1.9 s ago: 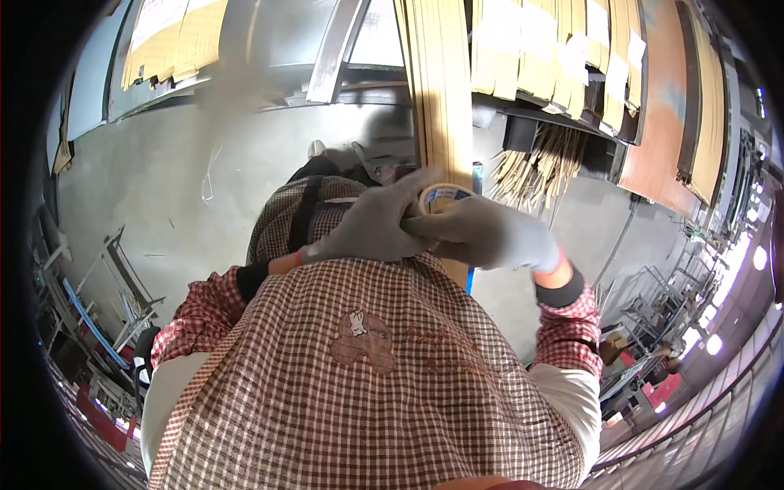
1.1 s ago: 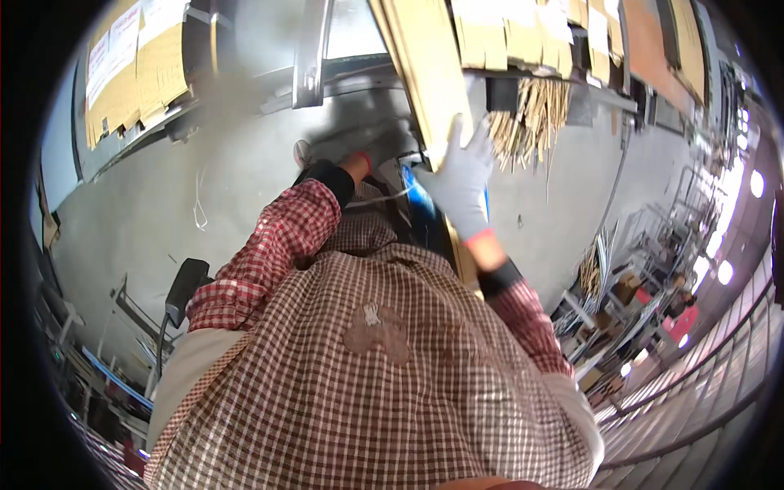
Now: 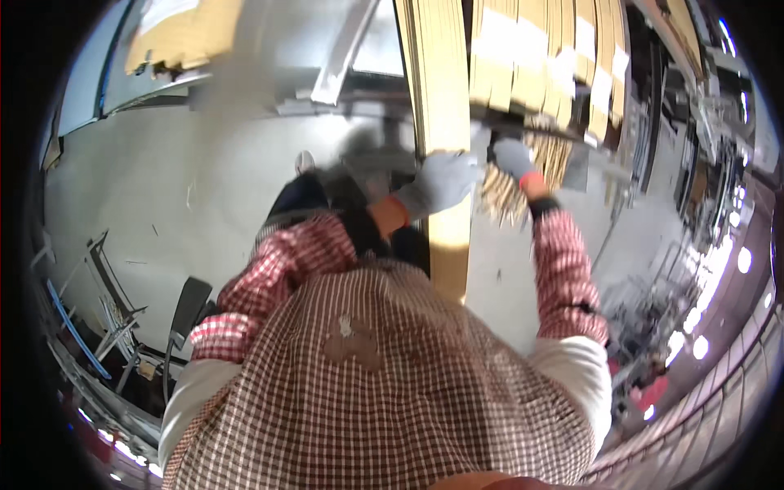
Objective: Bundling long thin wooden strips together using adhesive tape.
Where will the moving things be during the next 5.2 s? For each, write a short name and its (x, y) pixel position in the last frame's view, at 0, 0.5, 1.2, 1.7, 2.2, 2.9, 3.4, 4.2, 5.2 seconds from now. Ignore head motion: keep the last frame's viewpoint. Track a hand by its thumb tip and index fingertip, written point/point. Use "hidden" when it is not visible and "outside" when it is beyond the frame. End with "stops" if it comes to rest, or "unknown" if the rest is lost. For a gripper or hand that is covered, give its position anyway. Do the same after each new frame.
roll of white adhesive tape: (497, 149) (467, 198) (467, 205) (495, 183) (473, 143) (473, 161) (509, 226) (341, 289) hidden
bundle of long thin wooden strips: (445, 141) (429, 183) (432, 217) (435, 226) (435, 226) (441, 248) (435, 227) (343, 303) (412, 366)
left hand: (468, 181)/(473, 169) (432, 185)/(417, 152) (432, 206)/(423, 179) (371, 193)/(377, 151) (411, 185)/(407, 185) (464, 180)/(464, 168) (447, 252)/(457, 246) (332, 314)/(358, 287) (384, 433)/(394, 437)
right hand: (491, 154)/(490, 152) (437, 186)/(449, 179) (443, 200)/(451, 188) (469, 189)/(452, 170) (447, 150)/(461, 139) (469, 175)/(475, 160) (522, 218)/(514, 209) (307, 281)/(343, 270) outside

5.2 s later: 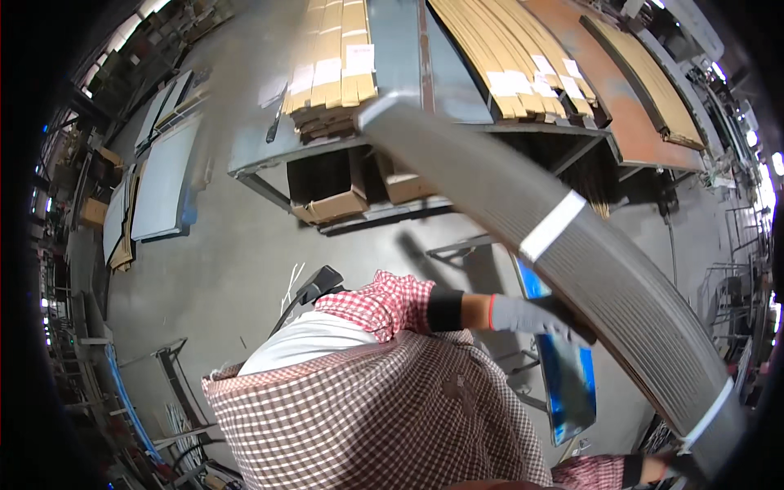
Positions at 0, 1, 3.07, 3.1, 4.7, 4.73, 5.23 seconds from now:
roll of white adhesive tape: hidden (401, 136) (560, 178) (567, 186) (561, 162) (568, 164) (566, 178)
bundle of long thin wooden strips: (551, 230) (392, 52) (422, 52) stops
bundle of long thin wooden strips: (472, 34) (472, 34) (495, 94) (500, 102) (519, 122) (520, 123) (524, 130)
left hand: (562, 340)/(574, 346) (433, 86)/(426, 86) (512, 167)/(510, 170) (520, 192)/(520, 190) (525, 142)/(504, 125) (524, 139)/(504, 124) (522, 159)/(513, 165)

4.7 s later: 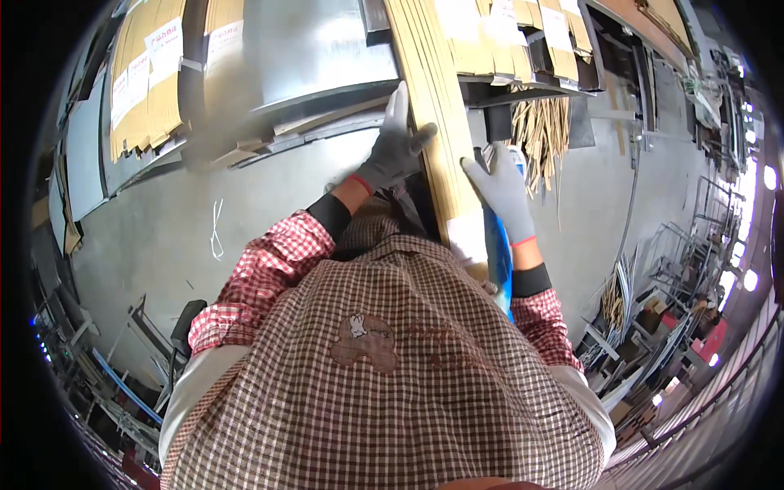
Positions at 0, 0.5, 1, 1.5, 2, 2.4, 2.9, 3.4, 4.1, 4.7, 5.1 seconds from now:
roll of white adhesive tape: (507, 163) (496, 188) (494, 238) (485, 160) (485, 158) (482, 157) (529, 175) (527, 222) (522, 195) (494, 190) (478, 162)
bundle of long thin wooden strips: (434, 104) (438, 116) (444, 131) (439, 118) (439, 109) (435, 107) (444, 122) (439, 121) (429, 110) (437, 86) (425, 80)
left hand: (437, 127)/(414, 84) (434, 146)/(420, 146) (443, 149)/(421, 144) (437, 160)/(423, 159) (444, 131)/(434, 105) (451, 128)/(415, 98) (446, 121)/(442, 118) (447, 112)/(436, 100) (433, 112)/(413, 96) (440, 116)/(442, 91) (442, 121)/(449, 111)
right hand: (467, 162)/(491, 147) (439, 202)/(478, 165) (456, 240)/(485, 225) (461, 160)/(475, 161) (463, 164)/(472, 163) (457, 169)/(472, 167) (522, 167)/(515, 166) (515, 217)/(511, 216) (486, 196)/(497, 194) (436, 186)/(468, 176) (464, 160)/(458, 165)

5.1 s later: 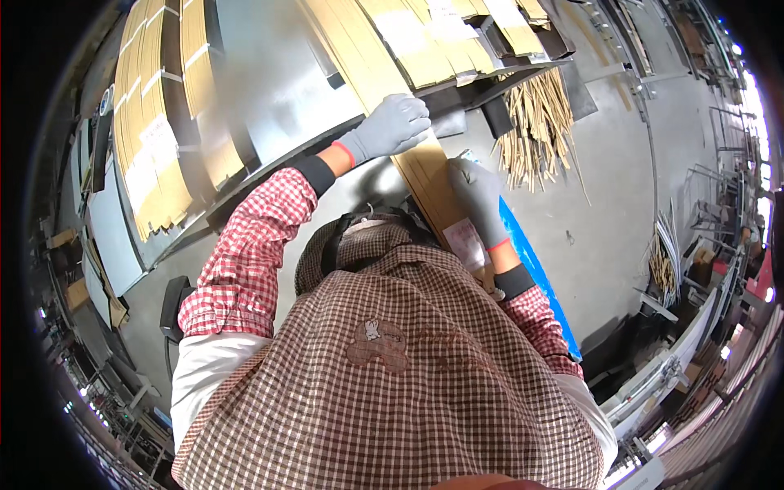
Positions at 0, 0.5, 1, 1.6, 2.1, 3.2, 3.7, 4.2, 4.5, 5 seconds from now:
roll of white adhesive tape: (469, 164) (460, 140) (457, 137) (460, 140) (466, 144) (474, 126) (439, 190) (453, 125) (461, 129) (475, 137)
bundle of long thin wooden strips: (392, 104) (398, 113) (406, 117) (411, 128) (412, 125) (410, 117) (413, 122) (413, 122) (412, 107) (411, 117)
left hand: (423, 136)/(426, 124) (383, 120)/(385, 124) (415, 129)/(379, 115) (427, 176)/(410, 182) (427, 162)/(414, 167) (424, 152)/(391, 132) (397, 228)/(391, 195) (420, 190)/(426, 179) (406, 185)/(407, 172) (467, 158)/(459, 141)
right hand: (454, 166)/(451, 172) (448, 139)/(442, 142) (446, 141)/(443, 137) (450, 144)/(447, 140) (452, 140)/(449, 139) (466, 138)/(466, 133) (452, 198)/(420, 185) (433, 134)/(433, 129) (430, 179)/(438, 134) (478, 158)/(470, 124)

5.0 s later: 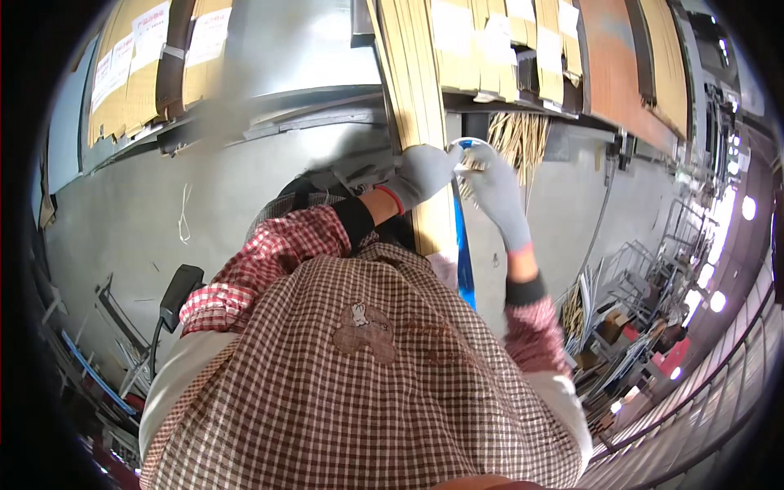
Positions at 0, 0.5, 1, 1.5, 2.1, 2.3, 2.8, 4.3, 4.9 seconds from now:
roll of white adhesive tape: (469, 156) (465, 129) (462, 169) (459, 165) (458, 227) (459, 208) (460, 157) (515, 177) (445, 152)
bundle of long thin wooden strips: (418, 110) (413, 85) (422, 121) (417, 142) (423, 184) (424, 188) (419, 154) (422, 147) (422, 147)
left hand: (451, 170)/(450, 151) (429, 133)/(418, 135) (424, 168)/(400, 126) (423, 165)/(411, 134) (419, 245)/(404, 237) (424, 235)/(402, 235) (422, 133)/(417, 127) (366, 172)/(369, 157) (385, 166)/(386, 160)
right hand: (465, 177)/(472, 142) (454, 126)/(456, 132) (435, 173)/(437, 161) (440, 159)/(437, 160) (440, 229)/(449, 219) (429, 250)/(453, 233) (448, 157)/(447, 157) (505, 184)/(500, 174) (436, 157)/(433, 151)

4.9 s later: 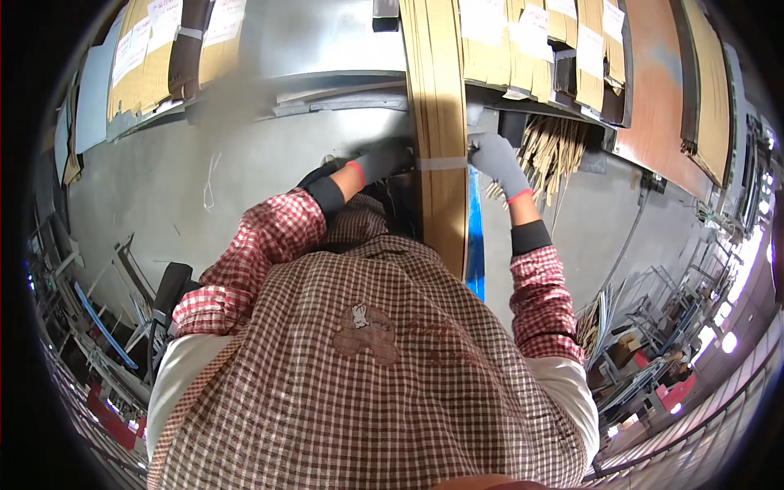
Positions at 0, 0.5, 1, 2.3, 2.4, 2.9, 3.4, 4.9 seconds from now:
roll of white adhesive tape: (475, 149) (485, 157) (497, 167) (492, 174) (479, 205) hidden hidden (479, 191)
bundle of long thin wooden strips: (440, 137) (442, 131) (449, 125) (449, 162) (443, 192) (440, 251) (436, 289) (442, 260)
left hand: (413, 154)/(416, 149) (434, 154)/(440, 147) (478, 176)/(485, 156) (454, 163)/(448, 145) (445, 188)/(445, 168) (445, 266)/(439, 221) (432, 278)/(425, 248) (440, 180)/(438, 164)
right hand: (466, 153)/(463, 146) (417, 169)/(475, 137) (428, 181)/(468, 145) (458, 171)/(466, 173) (460, 187)/(468, 186) (447, 258)/(466, 238) (442, 278)/(462, 260) (456, 195)/(463, 179)

